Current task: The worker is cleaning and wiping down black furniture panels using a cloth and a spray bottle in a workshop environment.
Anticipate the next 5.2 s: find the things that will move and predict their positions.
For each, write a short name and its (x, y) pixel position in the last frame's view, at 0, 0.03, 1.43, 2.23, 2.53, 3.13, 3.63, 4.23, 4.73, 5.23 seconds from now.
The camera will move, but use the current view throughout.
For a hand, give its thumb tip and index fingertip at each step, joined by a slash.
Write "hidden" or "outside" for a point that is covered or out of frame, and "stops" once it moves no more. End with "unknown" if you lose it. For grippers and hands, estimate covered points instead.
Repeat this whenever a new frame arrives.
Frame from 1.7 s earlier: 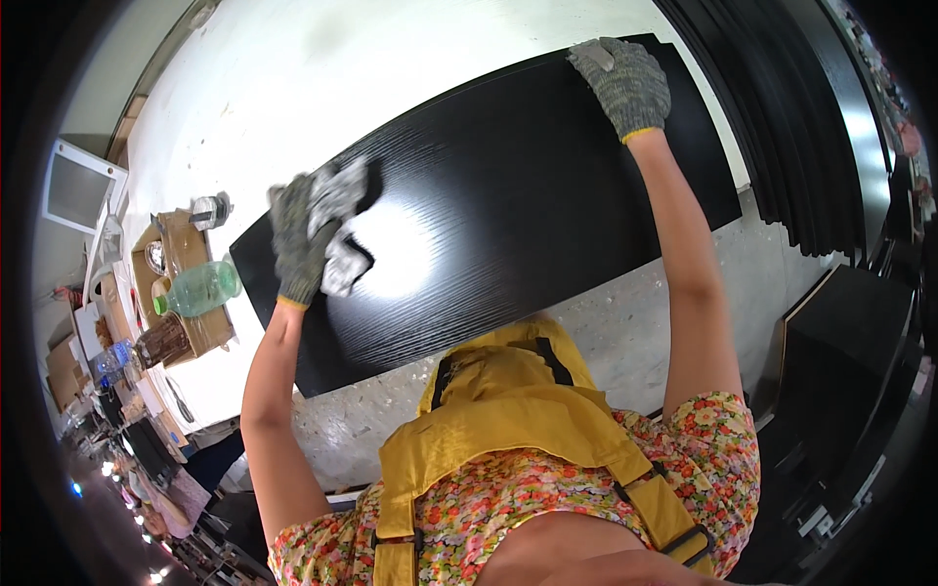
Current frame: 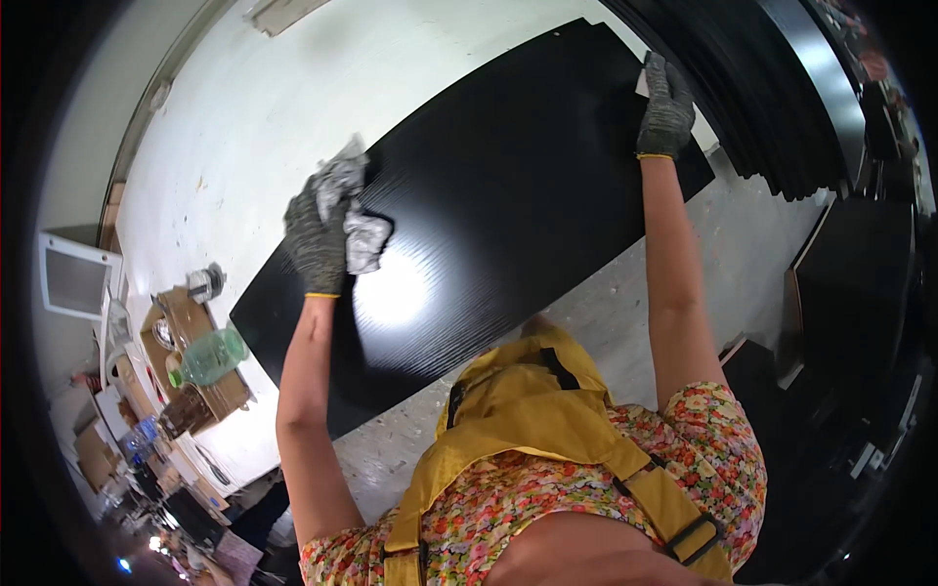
grey-white wiping cloth: (352, 205) (371, 192) (271, 295) (274, 290) (334, 365) (375, 368) (318, 304) (420, 381) (305, 416) (324, 309)
small folded sandpaper pad: (646, 81) (646, 81) (662, 75) (596, 93) (600, 90) (608, 93) (602, 96) (612, 94) (611, 92) (603, 95)
left hand: (341, 202)/(313, 181) (360, 189)/(330, 164) (267, 297)/(247, 285) (267, 299)/(240, 287) (324, 362)/(289, 343) (368, 370)/(345, 345) (317, 299)/(289, 280) (408, 384)/(391, 360) (309, 422)/(278, 417) (351, 329)/(332, 306)
right hand: (654, 68)/(660, 65) (655, 69)/(660, 66) (669, 61)/(666, 55) (596, 78)/(594, 65) (599, 76)/(597, 62) (608, 80)/(602, 66) (603, 80)/(600, 67) (611, 79)/(607, 64) (612, 83)/(605, 66) (601, 84)/(596, 66)

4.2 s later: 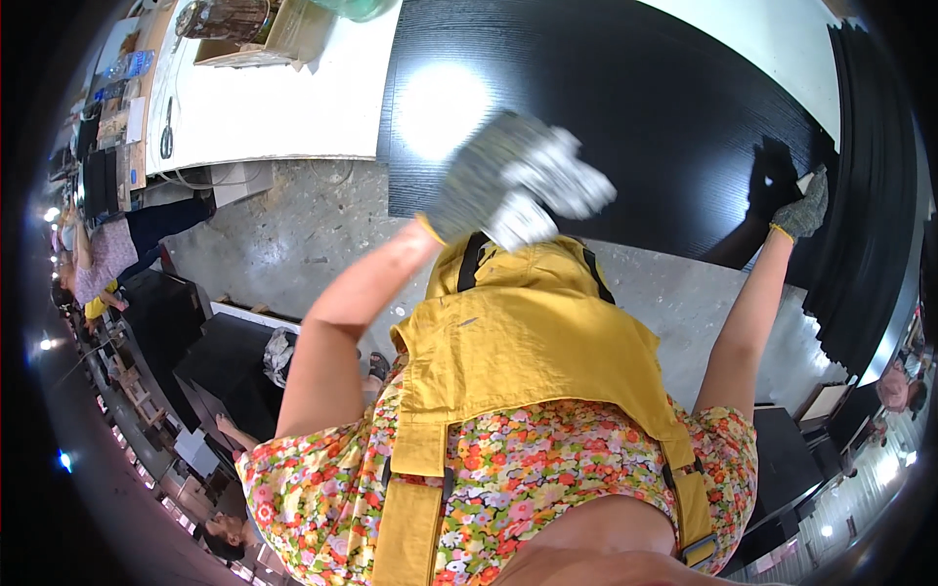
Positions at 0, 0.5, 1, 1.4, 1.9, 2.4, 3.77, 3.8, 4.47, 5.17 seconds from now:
grey-white wiping cloth: (545, 186) (384, 110) (523, 50) (668, 217) (460, 43) (744, 96) (489, 181) (461, 165) (332, 104) (270, 95)
small folded sandpaper pad: (806, 182) (805, 180) (800, 176) (799, 178) (816, 250) (821, 267) (828, 248) (828, 246) (784, 306) (768, 318)
black wood-grain panel: (616, 117) (616, 117) (616, 117) (616, 117) (616, 117) (616, 117) (616, 117) (616, 117) (604, 159) (612, 153)
left hand: (527, 177)/(543, 143) (374, 122)/(359, 81) (520, 89)/(536, 55) (646, 223)/(679, 206) (461, 59)/(455, 19) (731, 101)/(741, 75) (458, 199)/(472, 156) (435, 182)/(441, 140) (319, 115)/(323, 107) (255, 119)/(268, 96)
right hand: (817, 177)/(819, 168) (812, 178)/(816, 166) (806, 170)/(812, 160) (812, 173)/(812, 168) (827, 246)/(828, 247) (828, 280)/(835, 272) (840, 242)/(842, 257) (840, 239)/(842, 255) (798, 312)/(800, 298) (782, 328)/(786, 313)

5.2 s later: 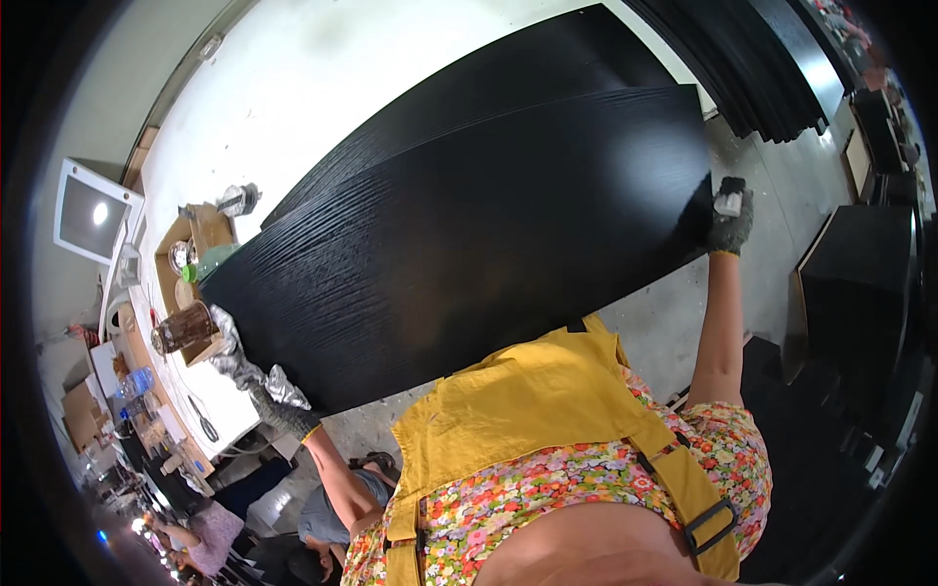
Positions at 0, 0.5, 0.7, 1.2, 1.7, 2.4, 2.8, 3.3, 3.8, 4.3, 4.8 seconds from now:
grey-white wiping cloth: (249, 369) (239, 232) (319, 82) outside outside (804, 162) (514, 132) (475, 94) (574, 230) (525, 67) (627, 84)
small folded sandpaper pad: (728, 199) (800, 254) (841, 273) (850, 271) (849, 238) (833, 171) (792, 247) (703, 165) (725, 202) (673, 123) (675, 132)
black wood-grain panel: (476, 234) (567, 166) (638, 118) (718, 45) (747, 42) (790, 72) stops
left hand: (251, 389)/(249, 370) (233, 261)/(253, 233) (299, 98)/(320, 89) outside outside (793, 184)/(817, 167) (500, 133)/(490, 117) (471, 98)/(453, 77) (561, 233)/(561, 210) (502, 75)/(497, 47) (612, 82)/(619, 60)
right hand: (746, 193)/(736, 178) (818, 260)/(815, 241) (859, 277)/(857, 263) (866, 271)/(863, 258) (861, 241)/(859, 229) (846, 179)/(838, 164) (816, 266)/(814, 238) (725, 158)/(709, 139) (747, 207)/(735, 185) (680, 116)/(682, 111) (699, 136)/(694, 124)

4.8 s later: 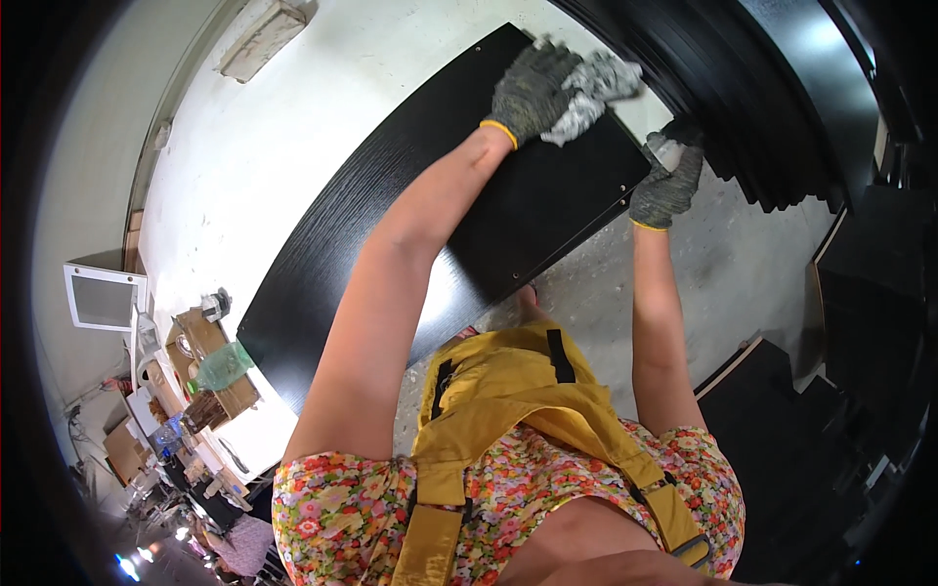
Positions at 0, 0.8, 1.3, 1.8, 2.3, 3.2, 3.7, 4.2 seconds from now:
grey-white wiping cloth: (594, 91) (595, 239) (325, 349) (325, 383) (266, 291) (304, 357) (277, 321) (254, 283)
small folded sandpaper pad: (665, 148) (694, 169) (525, 141) (486, 154) (495, 145) (482, 145) (494, 133) hidden
left hand: (572, 91)/(579, 59) (585, 262)/(580, 219) (341, 375)/(312, 363) (336, 397)/(314, 388) (267, 299)/(254, 295) (327, 360)/(291, 364) (521, 304)/(511, 262) (275, 279)/(246, 284)
right hand: (697, 152)/(691, 133) (682, 150)/(701, 138) (526, 127)/(523, 112) (486, 153)/(480, 132) (479, 148)/(468, 118) (473, 147)/(465, 108) (495, 137)/(498, 101) unknown

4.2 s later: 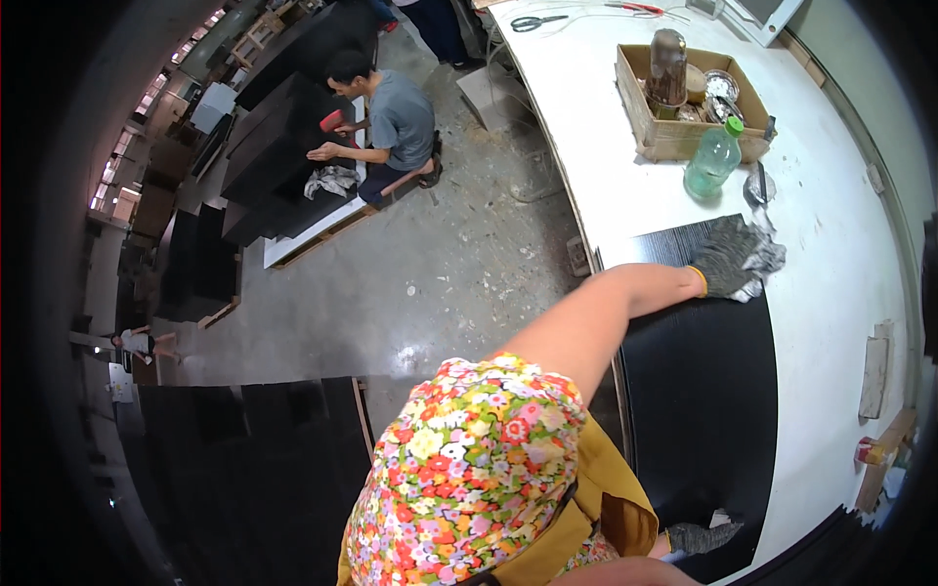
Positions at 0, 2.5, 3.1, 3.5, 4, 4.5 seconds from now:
grey-white wiping cloth: (761, 261) (684, 381) (691, 400) (691, 403) stops
small folded sandpaper pad: hidden hidden (738, 219) (741, 222) (753, 253) hidden
left hand: (753, 289)/(763, 248) (674, 393)/(707, 378) (667, 413)/(707, 391) (665, 415)/(705, 393) (662, 413)/(705, 390) (662, 416)/(708, 400)

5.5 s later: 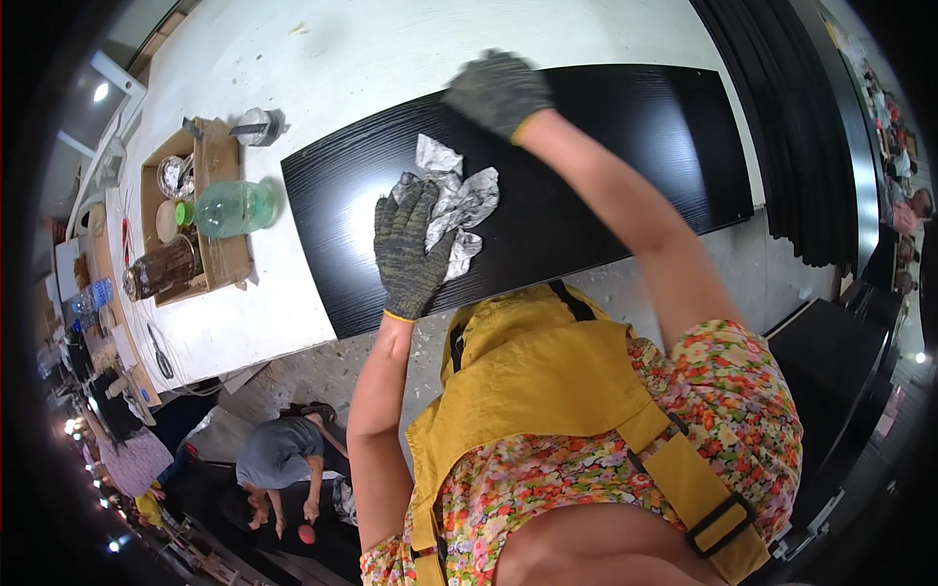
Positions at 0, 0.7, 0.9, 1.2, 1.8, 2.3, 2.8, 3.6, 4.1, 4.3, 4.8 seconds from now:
grey-white wiping cloth: (454, 202) (516, 123) (510, 122) (505, 122) (501, 115) (491, 113) (501, 123) (490, 111) (505, 107) (494, 121) (376, 192)
small folded sandpaper pad: hidden (635, 74) (705, 76) (695, 72) (736, 204) (735, 206) (669, 224) (658, 225) (697, 217) (592, 233) (666, 216)
left hand: (449, 227)/(437, 188) (505, 140)/(494, 103) (499, 142)/(491, 102) (496, 139)/(489, 104) (495, 135)/(481, 99) (483, 129)/(474, 97) (492, 125)/(485, 93) (484, 127)/(473, 97) (495, 118)/(481, 87) (476, 137)/(471, 103) (365, 211)/(356, 180)
right hand: (462, 94)/(475, 91) (634, 72)/(638, 74) (700, 69)/(710, 73) (699, 68)/(701, 70) (736, 210)/(738, 197) (728, 206)/(732, 200) (652, 230)/(674, 216) (649, 247)/(658, 225) (679, 220)/(684, 208) (575, 249)/(586, 228) (665, 218)/(679, 214)

